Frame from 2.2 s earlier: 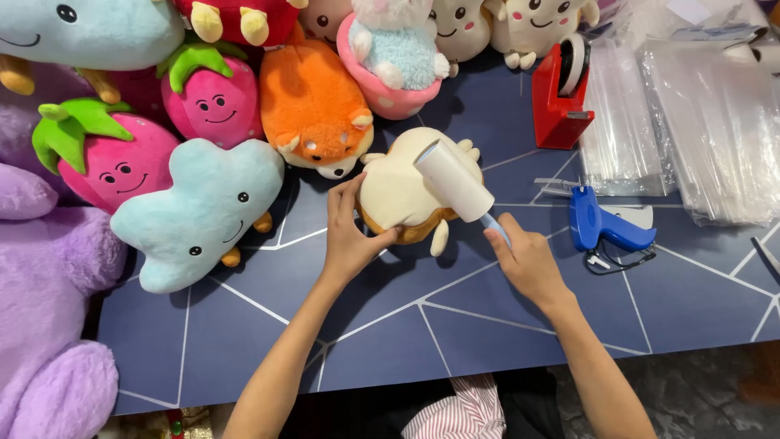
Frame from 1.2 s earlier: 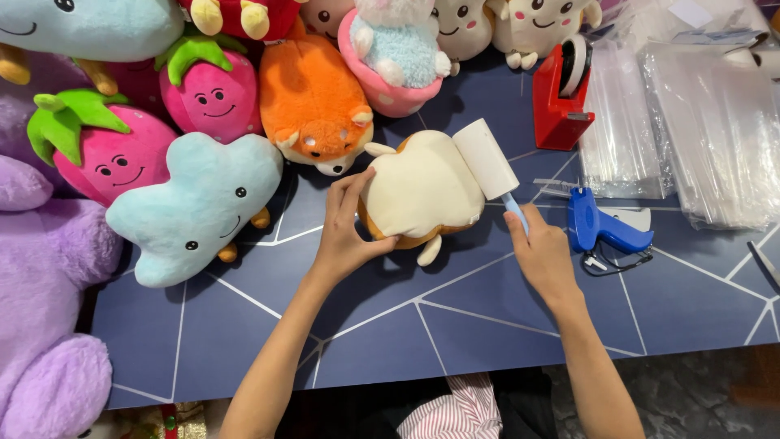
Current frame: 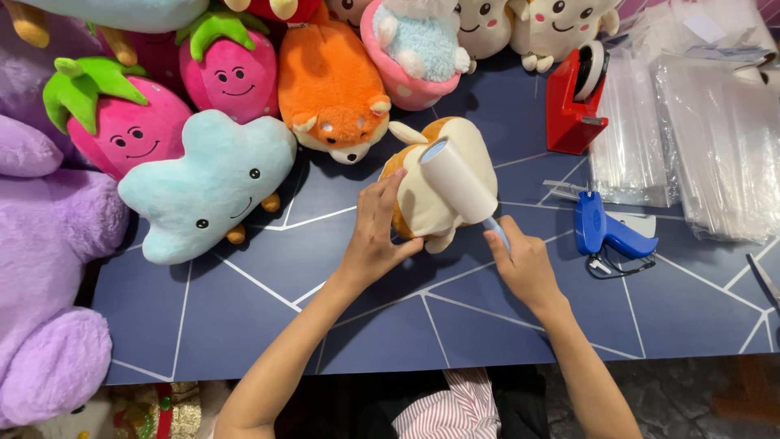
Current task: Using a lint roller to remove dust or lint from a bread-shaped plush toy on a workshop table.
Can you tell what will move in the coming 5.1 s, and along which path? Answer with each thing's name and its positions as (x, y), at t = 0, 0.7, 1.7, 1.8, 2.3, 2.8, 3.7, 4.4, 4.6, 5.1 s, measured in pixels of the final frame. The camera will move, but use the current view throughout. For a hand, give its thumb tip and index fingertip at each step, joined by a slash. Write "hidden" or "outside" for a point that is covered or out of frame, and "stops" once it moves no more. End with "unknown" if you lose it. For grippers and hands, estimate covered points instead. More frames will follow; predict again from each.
bread-shaped plush toy: (438, 179) (447, 180) (434, 180) (435, 182) (444, 190) (448, 192) (443, 190) (436, 184) (433, 182) (444, 188)
lint roller with blue handle: (463, 188) (508, 162) (513, 160) (484, 186) (519, 179) (519, 189) (464, 218) (455, 222) (492, 202) (464, 219)
left hand: (421, 234)/(400, 168) (438, 241)/(415, 172) (427, 235)/(385, 170) (427, 236)/(386, 172) (433, 242)/(393, 175) (436, 250)/(401, 178) (433, 232)/(385, 173) (427, 231)/(381, 168) (428, 233)/(384, 167) (432, 250)/(402, 177)
right hand: (489, 235)/(496, 242) (520, 210)/(519, 231) (520, 213)/(515, 229) (497, 241)/(497, 251) (527, 231)/(524, 246) (527, 237)/(527, 252) (474, 272)/(484, 278) (469, 272)/(474, 274) (494, 256)/(503, 259) (478, 270)/(486, 275)

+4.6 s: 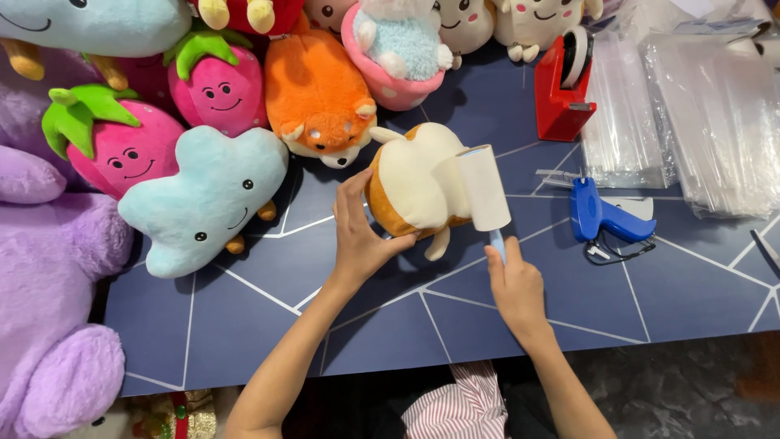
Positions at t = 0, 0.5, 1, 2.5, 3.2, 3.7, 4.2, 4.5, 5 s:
bread-shaped plush toy: (422, 180) (433, 185) (436, 188) (439, 189) (438, 187) (441, 188) (443, 190) (437, 188) (434, 193)
lint roller with blue handle: (485, 196) (457, 215) (455, 209) (499, 184) (509, 165) (508, 165) (485, 188) (501, 167) (497, 164)
left hand: (420, 231)/(371, 169) (427, 247)/(390, 178) (428, 253)/(402, 187) (420, 238)/(413, 201) (417, 240)/(406, 195) (418, 242)/(412, 197) (421, 240)/(415, 200) (418, 244)/(407, 194) (423, 248)/(387, 183)
right hand: (490, 250)/(501, 252) (474, 265)/(483, 269) (479, 260)/(487, 262) (520, 242)/(526, 239) (523, 220)/(536, 220) (521, 219)/(531, 227) (500, 240)/(515, 255) (513, 223)/(517, 240) (509, 215)/(514, 231)

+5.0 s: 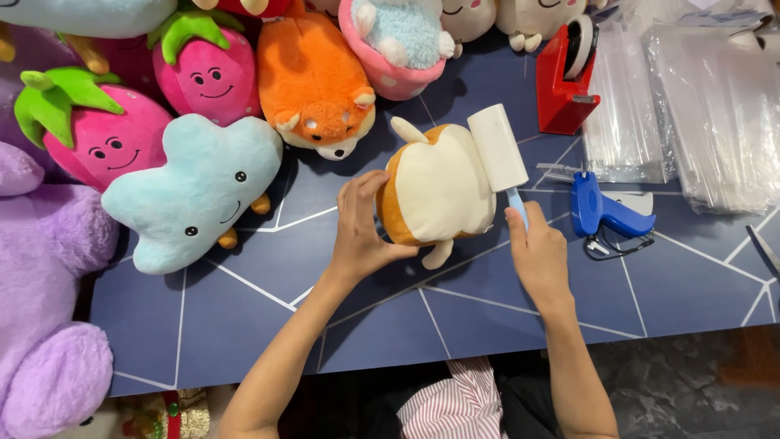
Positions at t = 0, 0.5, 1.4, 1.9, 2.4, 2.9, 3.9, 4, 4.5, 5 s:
bread-shaped plush toy: (436, 187) (437, 185) (438, 182) (441, 180) (442, 179) (439, 180) (429, 172) (430, 172) stops
lint roller with blue handle: (500, 156) (468, 176) (503, 169) (440, 208) (447, 201) (499, 167) (423, 216) (429, 212) (464, 188) (493, 170)
left hand: (424, 243)/(388, 176) (422, 242)/(388, 176) (421, 232)/(382, 170) (418, 229)/(379, 171) (421, 230)/(381, 171) stops
right hand: (512, 209)/(515, 225) (484, 230)/(498, 238) (513, 222)/(522, 233) (465, 261)/(477, 265) (468, 257)/(482, 262) (513, 221)/(520, 235) (454, 268)/(469, 274) (458, 263)/(473, 268) (485, 245)/(496, 256) (506, 229)/(515, 246)

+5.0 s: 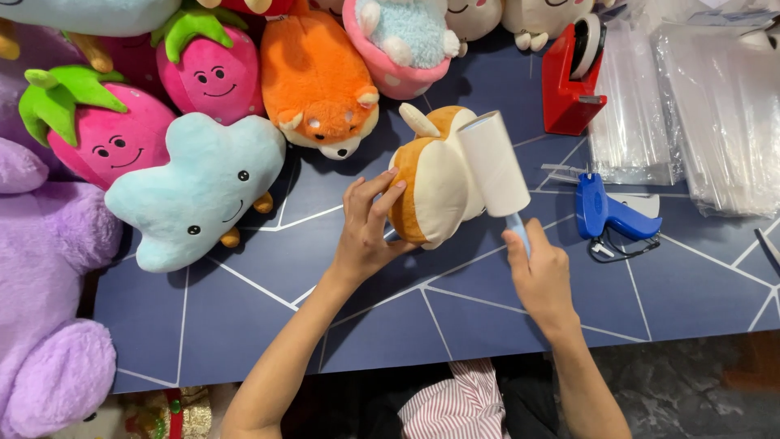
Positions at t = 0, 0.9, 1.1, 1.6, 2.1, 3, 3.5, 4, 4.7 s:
lint roller with blue handle: (497, 172) (466, 190) (502, 157) (484, 167) (446, 213) (481, 185) (441, 214) (503, 181) (513, 170)
left hand: (428, 236)/(405, 184) (428, 234)/(400, 176) (427, 233)/(399, 175) (427, 233)/(397, 174) (426, 233)/(385, 166) stops
right hand: (510, 232)/(519, 249) (487, 243)/(496, 250) (513, 212)/(518, 227) (498, 223)/(510, 236) (477, 265)/(484, 273) (496, 239)/(504, 251) (466, 266)/(477, 273) (513, 237)/(516, 249) (525, 225)/(524, 238)

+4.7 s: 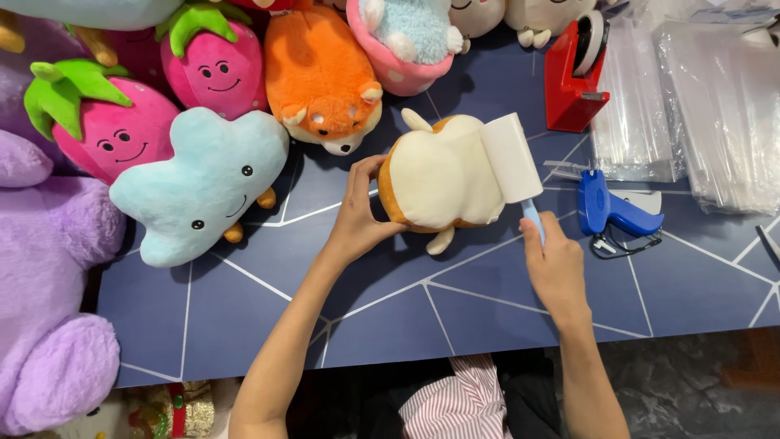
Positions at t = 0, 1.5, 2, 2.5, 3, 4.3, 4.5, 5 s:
bread-shaped plush toy: (441, 174) (446, 183) (443, 187) (439, 187) (439, 187) (443, 187) (444, 186) (447, 192)
lint roller with blue handle: (516, 166) (511, 172) (523, 169) (524, 171) (519, 176) (479, 181) (519, 159) (508, 174)
left hand: (417, 225)/(388, 157) (408, 230)/(397, 171) (395, 231)/(392, 175) (387, 228)/(387, 172) (379, 224)/(386, 172) (391, 228)/(390, 170) (394, 231)/(393, 172) (396, 227)/(404, 180)
right hand: (527, 220)/(527, 234) (523, 227)/(513, 244) (536, 216)/(526, 239) (529, 220)/(519, 241) (522, 227)/(508, 244) (494, 234)/(492, 248) (528, 213)/(523, 231) (526, 234)/(527, 246)

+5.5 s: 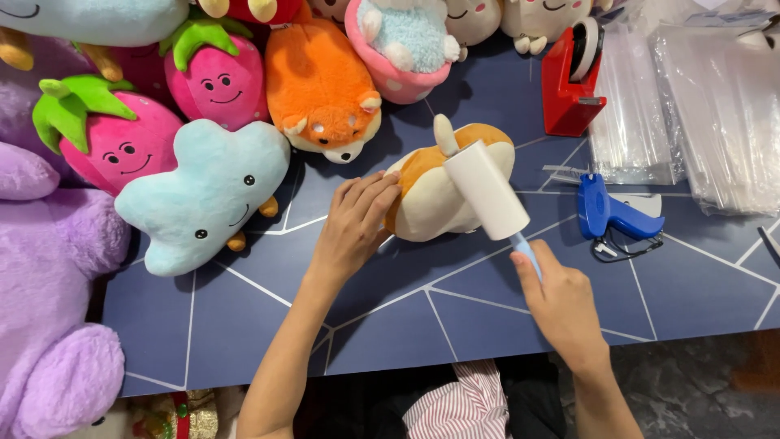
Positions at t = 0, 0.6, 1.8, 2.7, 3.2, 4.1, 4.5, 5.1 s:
lint roller with blue handle: (491, 198) (449, 219) (501, 177) (462, 200) (517, 166) (462, 212) (533, 180) (535, 184)
left hand: (393, 211)/(400, 188) (400, 229)/(383, 183) (398, 232)/(389, 190) (404, 240)/(390, 194) (414, 239)/(393, 193) (413, 229)/(384, 189) (412, 229)/(381, 188) (406, 225)/(376, 183)
right hand: (519, 259)/(525, 263) (483, 273)/(489, 277) (514, 232)/(514, 248) (487, 247)/(491, 265) (527, 222)/(526, 238) (484, 263)/(492, 274) (543, 234)/(539, 248) (545, 236)/(538, 250)

